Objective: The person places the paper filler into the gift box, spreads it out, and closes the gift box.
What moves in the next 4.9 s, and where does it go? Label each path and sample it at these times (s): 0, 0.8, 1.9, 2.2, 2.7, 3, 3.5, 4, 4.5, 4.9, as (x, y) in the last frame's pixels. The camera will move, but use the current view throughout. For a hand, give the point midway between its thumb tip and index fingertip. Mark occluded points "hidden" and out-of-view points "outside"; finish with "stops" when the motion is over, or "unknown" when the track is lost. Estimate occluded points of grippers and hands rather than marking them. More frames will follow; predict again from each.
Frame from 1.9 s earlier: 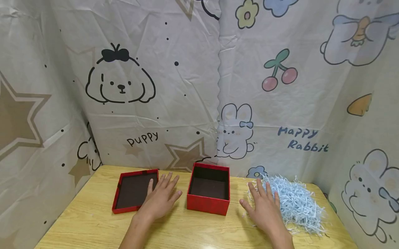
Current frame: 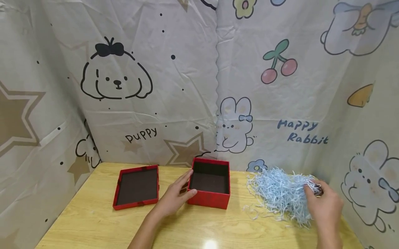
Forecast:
light blue shredded paper filler: (285, 194) (290, 191) (276, 165) (265, 162) (243, 142) (231, 138) (214, 148) (214, 170) (209, 177) (208, 179)
right hand: (306, 182) (311, 170) (285, 128) (273, 122) (250, 107) (235, 103) (218, 116) (218, 146) (214, 165) (212, 169)

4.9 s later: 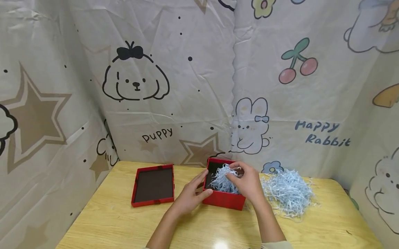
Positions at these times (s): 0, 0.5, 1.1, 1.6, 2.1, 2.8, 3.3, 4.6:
light blue shredded paper filler: (223, 180) (227, 181) (282, 191) (285, 191) (289, 193) (293, 189) (292, 181) (242, 152)
right hand: (227, 169) (248, 167) (285, 177) (290, 186) (302, 180) (307, 164) (304, 148) (247, 121)

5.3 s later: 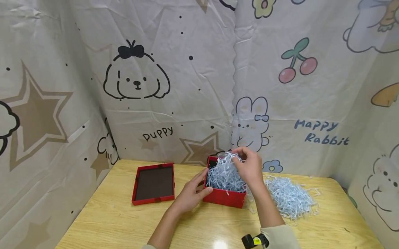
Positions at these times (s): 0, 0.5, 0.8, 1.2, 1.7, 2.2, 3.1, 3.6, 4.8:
light blue shredded paper filler: (226, 174) (219, 177) (216, 177) (219, 177) (228, 179) (228, 179) (281, 197) (284, 193) (281, 180)
right hand: (232, 155) (224, 169) (217, 171) (224, 166) (243, 163) (277, 172) (286, 186) (290, 181) (291, 171)

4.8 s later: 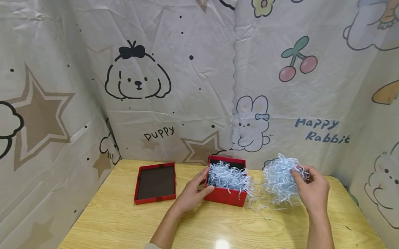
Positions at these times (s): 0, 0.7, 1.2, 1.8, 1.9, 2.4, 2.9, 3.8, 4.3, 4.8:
light blue shredded paper filler: (282, 178) (267, 176) (247, 171) (231, 167) (229, 166) (226, 170) (224, 174) (222, 175) (218, 175) (217, 177)
right hand: (292, 169) (274, 164) (253, 158) (239, 150) (236, 150) (233, 157) (233, 164) (225, 164) (217, 172) (217, 177)

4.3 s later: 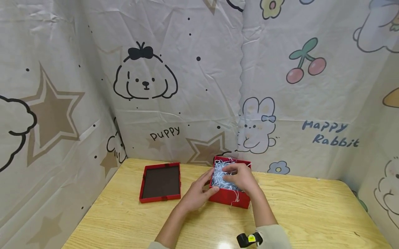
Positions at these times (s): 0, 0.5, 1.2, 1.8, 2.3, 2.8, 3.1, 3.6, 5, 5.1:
light blue shredded paper filler: (223, 176) (222, 177) (232, 177) (232, 177) (232, 177) (232, 177) (232, 178) (232, 178) (221, 178) (221, 178)
right hand: (222, 173) (221, 178) (245, 164) (260, 160) (253, 164) (254, 173) (250, 182) (250, 182) (220, 170) (220, 171)

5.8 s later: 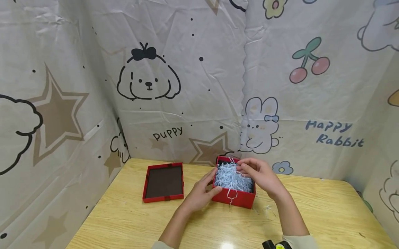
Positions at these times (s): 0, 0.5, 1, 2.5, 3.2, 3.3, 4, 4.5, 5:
right hand: (238, 164) (242, 175) (227, 179) (236, 154) (236, 161) (232, 162) (228, 163) (229, 163) (243, 157)

